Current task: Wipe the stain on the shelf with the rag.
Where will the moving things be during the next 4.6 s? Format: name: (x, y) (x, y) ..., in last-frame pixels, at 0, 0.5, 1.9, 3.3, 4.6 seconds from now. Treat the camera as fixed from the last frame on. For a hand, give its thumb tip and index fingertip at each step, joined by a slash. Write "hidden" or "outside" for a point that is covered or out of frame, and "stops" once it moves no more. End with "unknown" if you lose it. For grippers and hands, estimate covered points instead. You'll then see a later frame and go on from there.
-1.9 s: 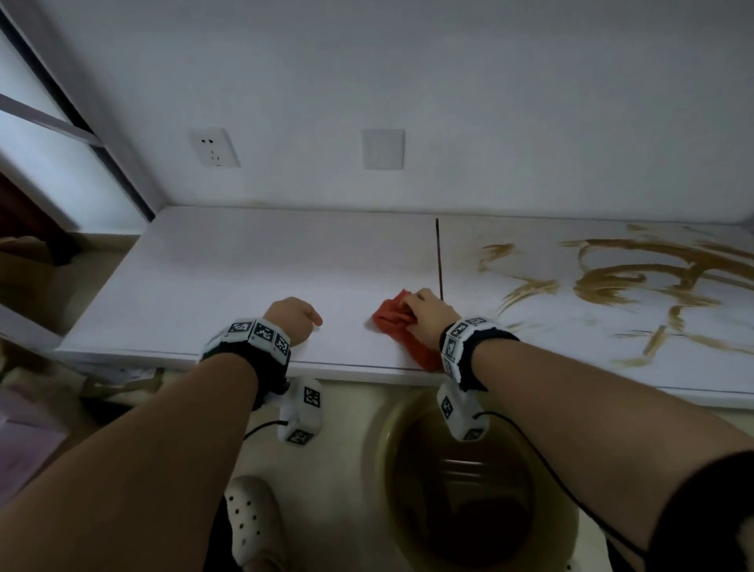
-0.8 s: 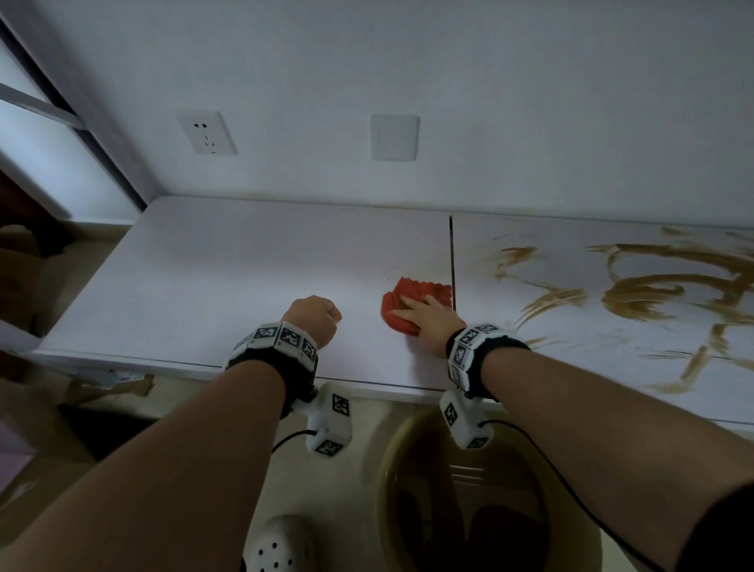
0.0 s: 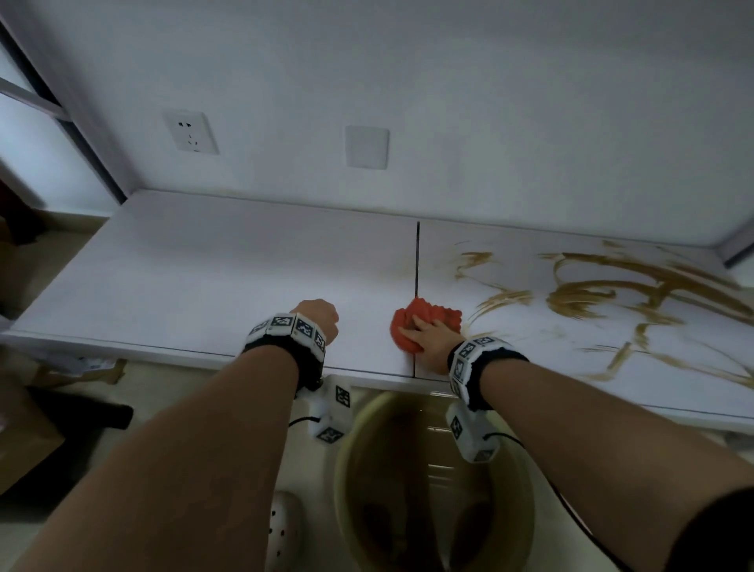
red rag: (424, 324) (399, 333) (396, 275) (452, 239) (457, 263)
left hand: (324, 320)/(331, 317) (294, 320)/(308, 312) (332, 296)/(325, 303) (339, 280)/(341, 285) (347, 284)/(349, 291)
right hand: (422, 356)/(397, 327) (398, 362)/(371, 339) (396, 301)/(370, 279) (431, 249)/(443, 241) (449, 290)/(431, 264)

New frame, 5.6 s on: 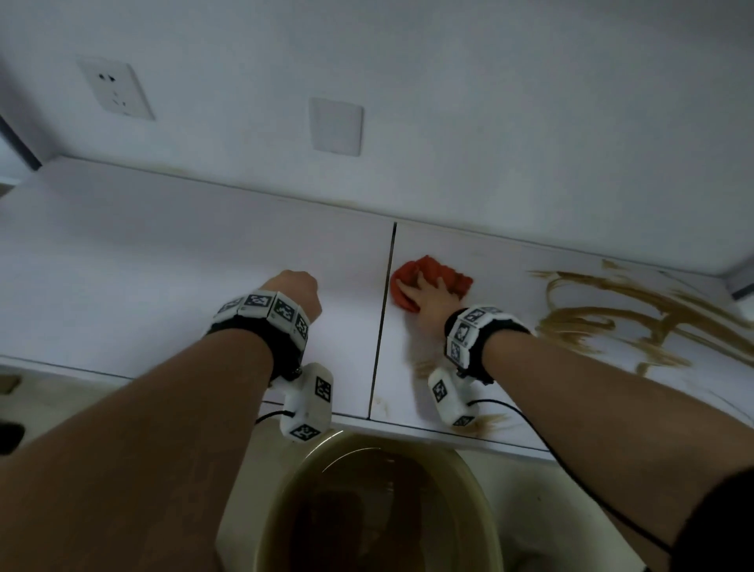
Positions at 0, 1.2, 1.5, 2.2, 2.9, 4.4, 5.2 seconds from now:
red rag: (428, 283) (435, 313) (438, 282) (439, 329) (394, 387) (416, 398) (447, 369)
left hand: (301, 297)/(306, 292) (317, 316)/(326, 308) (315, 321)/(328, 310) (308, 343)/(314, 339) (308, 371)/(313, 351) (340, 388)/(342, 379) (356, 395)/(356, 410)
right hand: (413, 310)/(396, 279) (442, 350)/(409, 308) (416, 308)/(408, 281) (431, 376)/(408, 329) (411, 423)/(362, 400) (433, 442)/(385, 411) (455, 414)/(411, 372)

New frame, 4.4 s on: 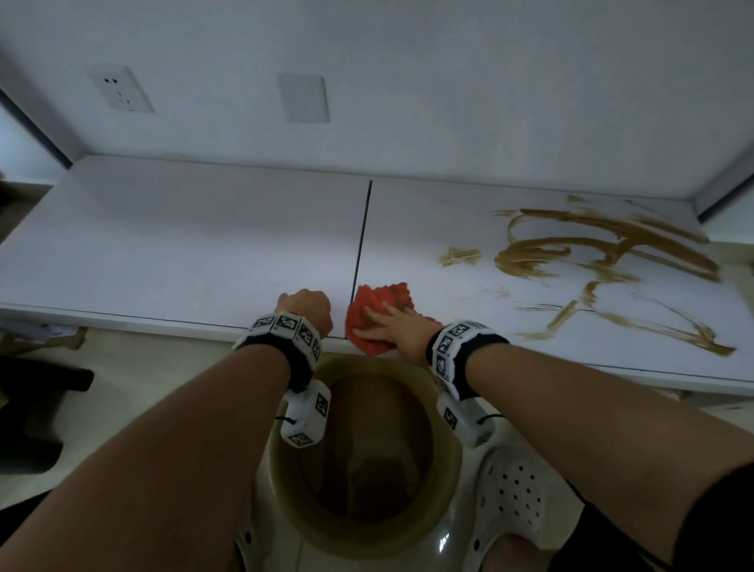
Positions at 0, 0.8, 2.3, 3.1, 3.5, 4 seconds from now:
red rag: (378, 316) (405, 293) (462, 331) (460, 329) (481, 299) (458, 321)
left hand: (317, 312)/(321, 309) (327, 315)/(326, 323) (376, 336)/(379, 320) (376, 351)/(374, 339) (380, 337)/(370, 315) (386, 333)/(390, 345)
right hand: (392, 348)/(354, 328) (413, 328)/(377, 299) (486, 360)/(440, 344) (482, 360)/(437, 339) (490, 331)/(451, 301) (477, 348)/(436, 333)

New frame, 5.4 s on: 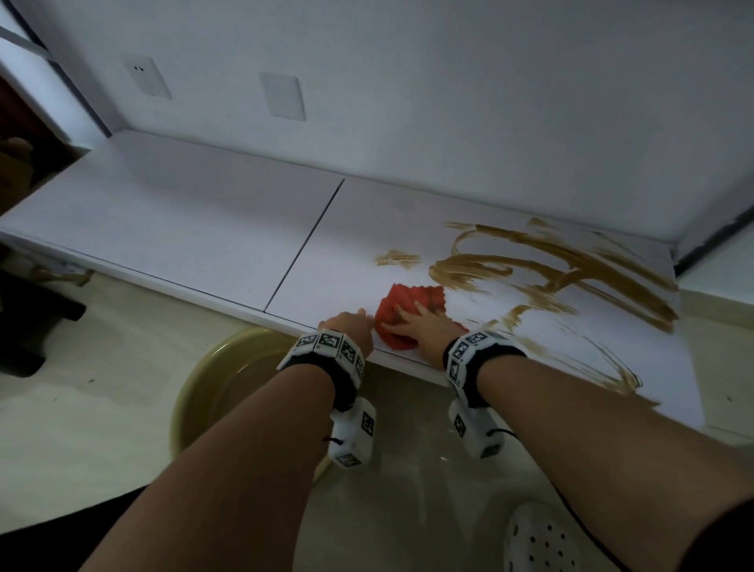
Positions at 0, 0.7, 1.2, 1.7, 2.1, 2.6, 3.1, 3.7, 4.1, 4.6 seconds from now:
red rag: (409, 313) (420, 306) (466, 309) (430, 290) (415, 324) (442, 296) (372, 289) (407, 272) (371, 262) (411, 272)
left hand: (358, 334)/(366, 319) (357, 338)/(365, 318) (356, 333)/(365, 313) (350, 334)/(366, 310) (354, 333)/(365, 315) (351, 326)/(369, 308) (325, 304)/(326, 309) (324, 297)/(325, 302) (325, 298)/(321, 303) (327, 302)/(326, 311)
right hand: (421, 337)/(380, 323) (428, 328)/(388, 318) (474, 337)/(435, 317) (441, 319)/(404, 295) (431, 352)/(388, 335) (441, 325)/(414, 301) (388, 312)/(348, 300) (402, 295)/(382, 280) (376, 284)/(346, 274) (412, 300)/(383, 281)

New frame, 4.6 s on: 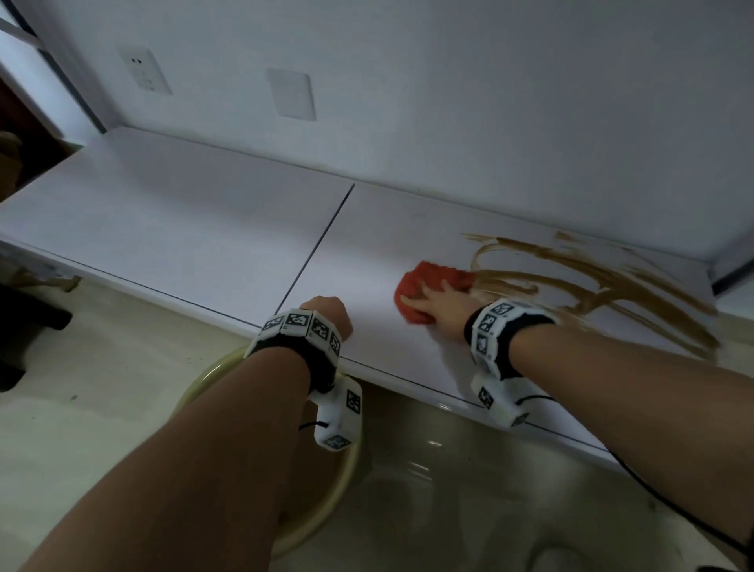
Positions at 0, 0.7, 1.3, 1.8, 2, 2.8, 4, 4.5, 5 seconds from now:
red rag: (430, 290) (445, 268) (421, 311) (483, 310) (467, 320) (499, 295) (444, 327) (510, 333) (489, 308)
left hand: (337, 322)/(335, 330) (338, 327)/(339, 338) (346, 328)/(342, 335) (372, 334)/(382, 333) (370, 332)/(382, 327) (371, 336)/(378, 329) (377, 341)/(377, 331) (380, 340)/(377, 341) (380, 335)/(378, 317)
right hand: (431, 321)/(398, 299) (422, 290)/(429, 266) (443, 332)/(393, 323) (473, 342)/(448, 311) (467, 340)/(443, 308) (490, 329)/(478, 287) (457, 352)/(412, 330) (502, 365)/(471, 327) (491, 342)/(455, 306)

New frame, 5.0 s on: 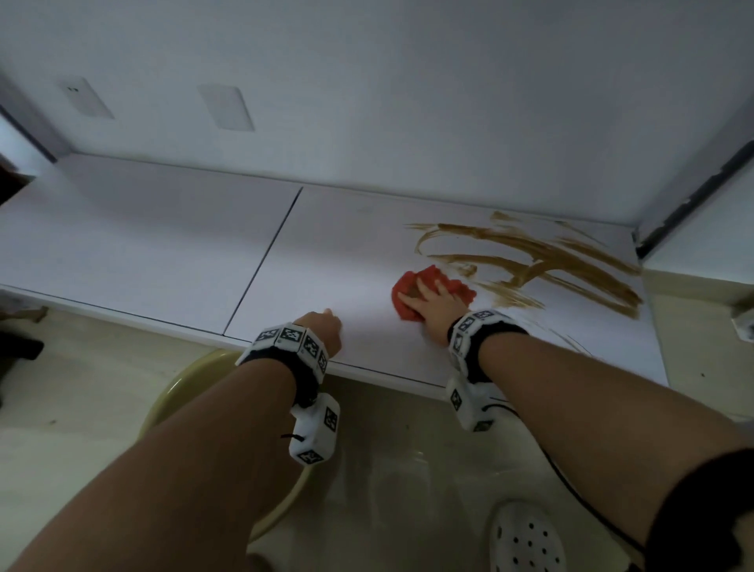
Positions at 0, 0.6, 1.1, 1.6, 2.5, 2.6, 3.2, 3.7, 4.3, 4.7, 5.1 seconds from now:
red rag: (429, 291) (403, 340) (514, 316) (443, 345) (523, 344) (541, 341) (510, 346) (478, 350) (551, 355) (567, 362) (605, 371)
left hand: (326, 328)/(326, 311) (341, 339)/(347, 331) (360, 350)/(363, 334) (359, 357)/(362, 330) (362, 351)/(360, 322) (362, 352)/(360, 323) (363, 353)/(363, 351) (364, 351)/(362, 348) (363, 350)/(359, 342) (363, 353)/(364, 349) (364, 358)/(368, 353)
right hand: (432, 322)/(399, 293) (409, 370)/(368, 349) (499, 347)/(480, 308) (452, 369)/(410, 349) (517, 373)/(488, 331) (525, 371)/(504, 326) (511, 376)/(475, 340) (482, 379)/(442, 346) (528, 391)/(507, 339) (550, 403)/(539, 344) (570, 399)/(579, 348)

